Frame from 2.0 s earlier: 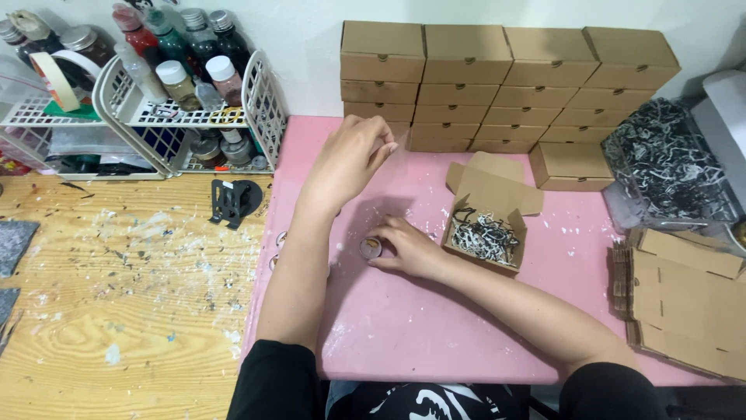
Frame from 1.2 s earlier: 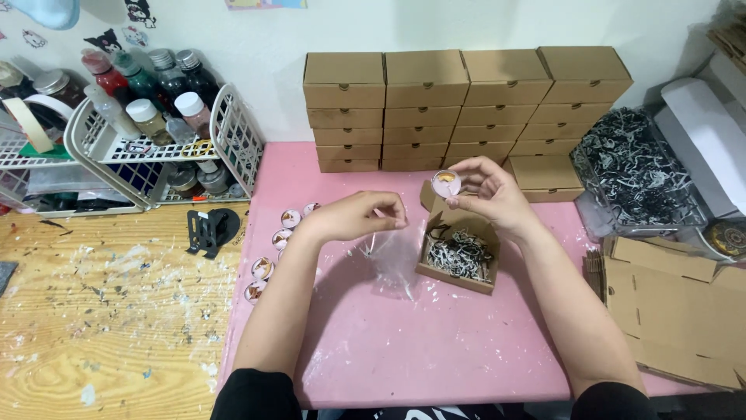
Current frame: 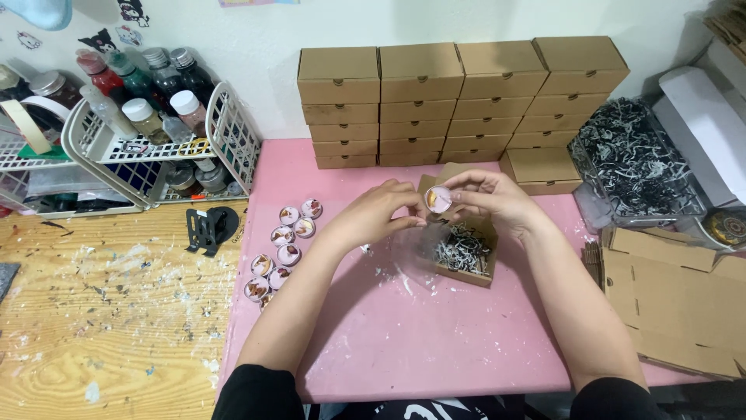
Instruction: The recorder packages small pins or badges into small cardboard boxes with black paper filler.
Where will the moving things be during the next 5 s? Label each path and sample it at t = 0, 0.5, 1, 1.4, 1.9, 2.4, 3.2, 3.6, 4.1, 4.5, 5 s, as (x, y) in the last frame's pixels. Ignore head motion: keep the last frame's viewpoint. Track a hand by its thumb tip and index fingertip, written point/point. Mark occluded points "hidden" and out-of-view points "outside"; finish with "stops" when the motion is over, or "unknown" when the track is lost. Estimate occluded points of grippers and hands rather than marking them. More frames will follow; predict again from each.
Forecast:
round pink badge: (438, 199) (433, 211) (425, 222) (427, 217) (429, 212) (431, 207) (451, 194) (475, 224) (452, 255) (453, 261) (459, 262)
small clear plastic bag: (414, 254) (416, 254) (410, 247) (416, 262) (420, 257) (420, 214) (448, 188) (469, 216) (446, 252) (444, 253) (456, 258)
left hand: (422, 228)/(420, 216) (422, 231)/(422, 220) (423, 220)/(419, 210) (433, 227)/(428, 218) (445, 229)/(439, 216) (418, 183)/(431, 179) (422, 184)/(425, 180) (415, 182)/(424, 178) (431, 283)/(427, 204) (440, 285)/(430, 213) (443, 287)/(424, 221)
right hand: (454, 196)/(445, 186) (450, 205)/(444, 198) (436, 223)/(427, 212) (433, 248)/(430, 233) (447, 248)/(429, 232) (447, 203)/(435, 193) (466, 179)/(463, 171) (485, 205)/(479, 198) (455, 239)/(450, 226) (457, 268)/(454, 251) (494, 233)/(492, 236)

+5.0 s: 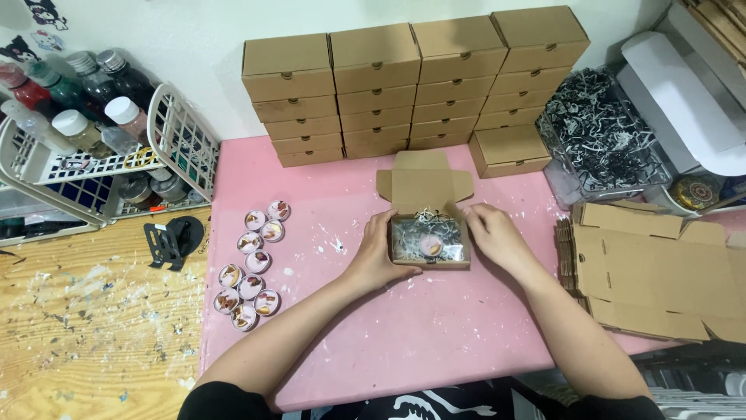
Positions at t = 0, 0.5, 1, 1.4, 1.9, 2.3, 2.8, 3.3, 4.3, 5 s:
round pink badge: (431, 245) (431, 245) (427, 235) (416, 227) hidden hidden hidden hidden hidden hidden
small clear plastic bag: (428, 240) (428, 240) (422, 229) (414, 221) hidden hidden hidden hidden hidden hidden
small brown cardboard box: (430, 238) (434, 239) (428, 226) (418, 219) (420, 226) (419, 223) (417, 222) (418, 222) (506, 148) (520, 137)
left hand: (419, 273)/(393, 208) (423, 278)/(399, 212) (418, 257)/(385, 208) (409, 248)/(376, 198) (412, 250)/(381, 209) (409, 241)/(380, 198) (391, 227)/(386, 205) (396, 233)/(389, 210) (481, 173)/(475, 143) (498, 168)/(479, 130)
right hand: (466, 213)/(465, 216) (461, 215)/(484, 189) (453, 228)/(466, 201) (445, 234)/(448, 198) (457, 210)/(452, 204) (441, 232)/(442, 204) (445, 221)/(440, 209) (445, 226)/(455, 198) (514, 179)/(528, 135) (542, 156)/(563, 121)

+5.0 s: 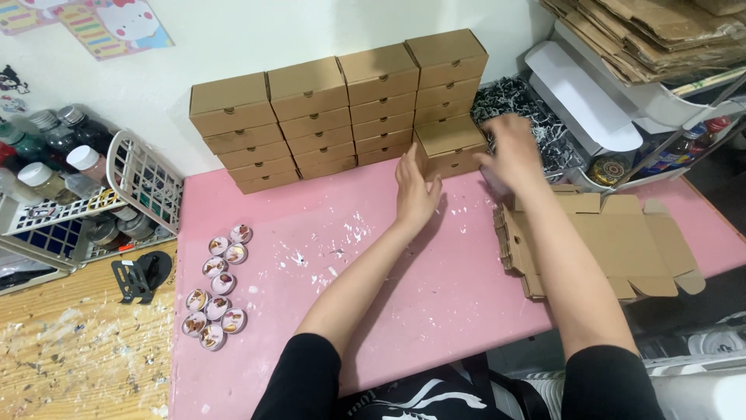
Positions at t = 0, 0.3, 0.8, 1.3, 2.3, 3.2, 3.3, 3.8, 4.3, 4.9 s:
foldable brown cardboard box: (606, 245) (606, 245) (577, 253) (575, 251) (368, 226) (364, 242) (362, 244) (368, 250) (369, 251) (369, 244)
left hand: (437, 175)/(412, 143) (491, 238)/(491, 222) (483, 237)/(473, 218) (474, 241)/(468, 209) (332, 232)/(316, 209) (361, 279)/(351, 234) (359, 275)/(349, 234) (367, 284)/(356, 241) (355, 344)/(360, 242) (365, 283)/(360, 249)
right hand: (475, 159)/(486, 127) (498, 217)/(516, 226) (479, 210)/(484, 222) (481, 213)/(490, 207) (368, 298)/(361, 288) (418, 249)/(394, 214) (417, 259)/(388, 219) (383, 285)/(377, 232) (384, 282)/(380, 231) (390, 258)/(390, 232)

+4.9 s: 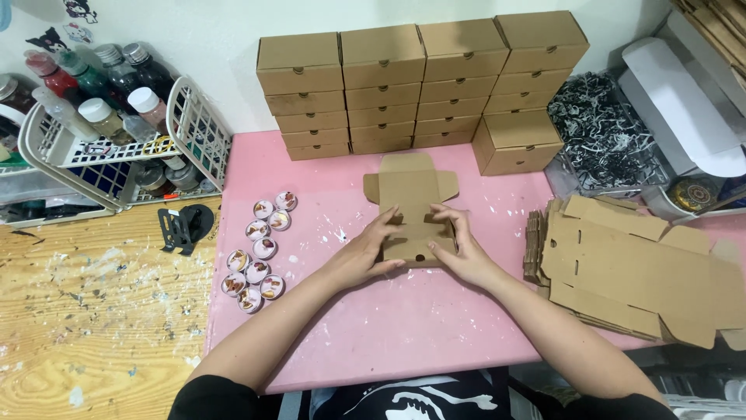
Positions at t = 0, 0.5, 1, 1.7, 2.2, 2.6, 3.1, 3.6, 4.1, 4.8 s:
foldable brown cardboard box: (415, 228) (414, 224) (421, 221) (437, 220) stops
clump of black shredded paper: hidden hidden hidden hidden (671, 125) (670, 122) (622, 122) (543, 102) (495, 127) (465, 211)
left hand: (403, 266)/(402, 230) (402, 262)/(398, 258) (406, 265)/(404, 225) (475, 232)/(476, 181) (594, 157)/(616, 111) (606, 149)/(611, 108) (566, 120)/(567, 112) (486, 98)/(488, 93) (438, 116)/(442, 111) (426, 200)/(433, 181)
right hand: (431, 245)/(435, 218) (422, 271)/(434, 263) (429, 262)/(429, 223) (603, 158)/(605, 143) (612, 150)/(646, 111) (607, 154)/(636, 111) (599, 165)/(602, 150) (604, 162)/(638, 122) (605, 103)/(596, 111) (455, 204)/(451, 181)

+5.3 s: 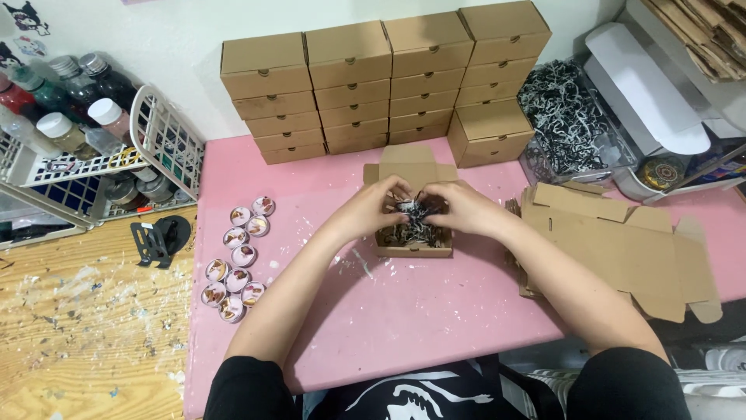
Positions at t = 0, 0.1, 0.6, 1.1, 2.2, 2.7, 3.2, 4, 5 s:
clump of black shredded paper: (414, 220) (414, 222) (408, 229) (426, 232) (416, 232) stops
small clear plastic bag: hidden hidden hidden hidden hidden (554, 154) (485, 159) (372, 250) (361, 245)
bundle of clear plastic bags: hidden hidden hidden hidden (549, 157) (568, 159) (555, 164) (532, 172) (532, 172)
left hand: (406, 222)/(408, 193) (393, 222)/(402, 190) (386, 216)/(393, 197) (416, 232)/(415, 224) (511, 191)/(508, 159) (546, 140)/(537, 138) (465, 147)/(458, 135) (353, 214)/(348, 187) (347, 218)/(350, 208)
right hand: (431, 218)/(423, 203) (429, 222)/(421, 200) (434, 231)/(412, 234) (571, 142)/(558, 142) (558, 153)/(564, 128) (567, 138)/(564, 136) (541, 139)/(553, 112) (376, 223)/(366, 198) (367, 220)/(363, 204)

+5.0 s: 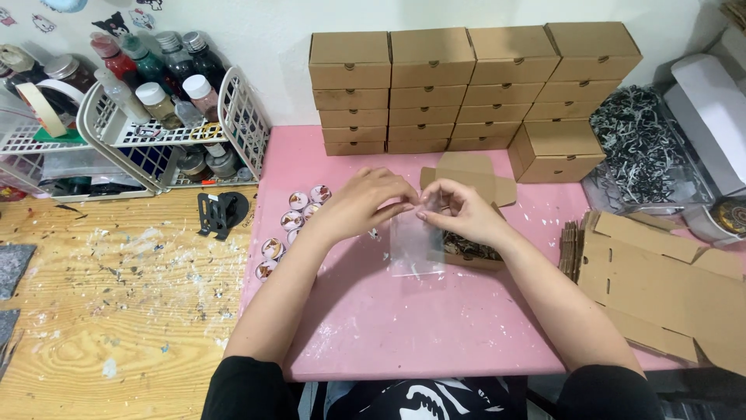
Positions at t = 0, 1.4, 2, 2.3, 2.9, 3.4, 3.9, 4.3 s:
small clear plastic bag: (416, 241) (358, 156) (383, 223) (404, 261) (431, 257) (432, 257) (443, 226) (458, 209)
round pink badge: hidden (314, 274) (436, 215) (459, 203) (451, 206) (443, 229) (447, 230) (459, 213)
left hand: (408, 213)/(412, 203) (345, 157)/(338, 152) (376, 195)/(372, 191) (399, 226)/(400, 223) (431, 237)/(429, 233) (436, 238)/(434, 233) (438, 213)/(435, 209) (435, 209)/(427, 201)
right hand: (423, 217)/(421, 202) (321, 293)/(317, 262) (441, 233)/(433, 206) (465, 219)/(462, 188) (466, 217)/(462, 196) (455, 225)/(447, 220) (458, 229)/(452, 214) (478, 211)/(475, 197)

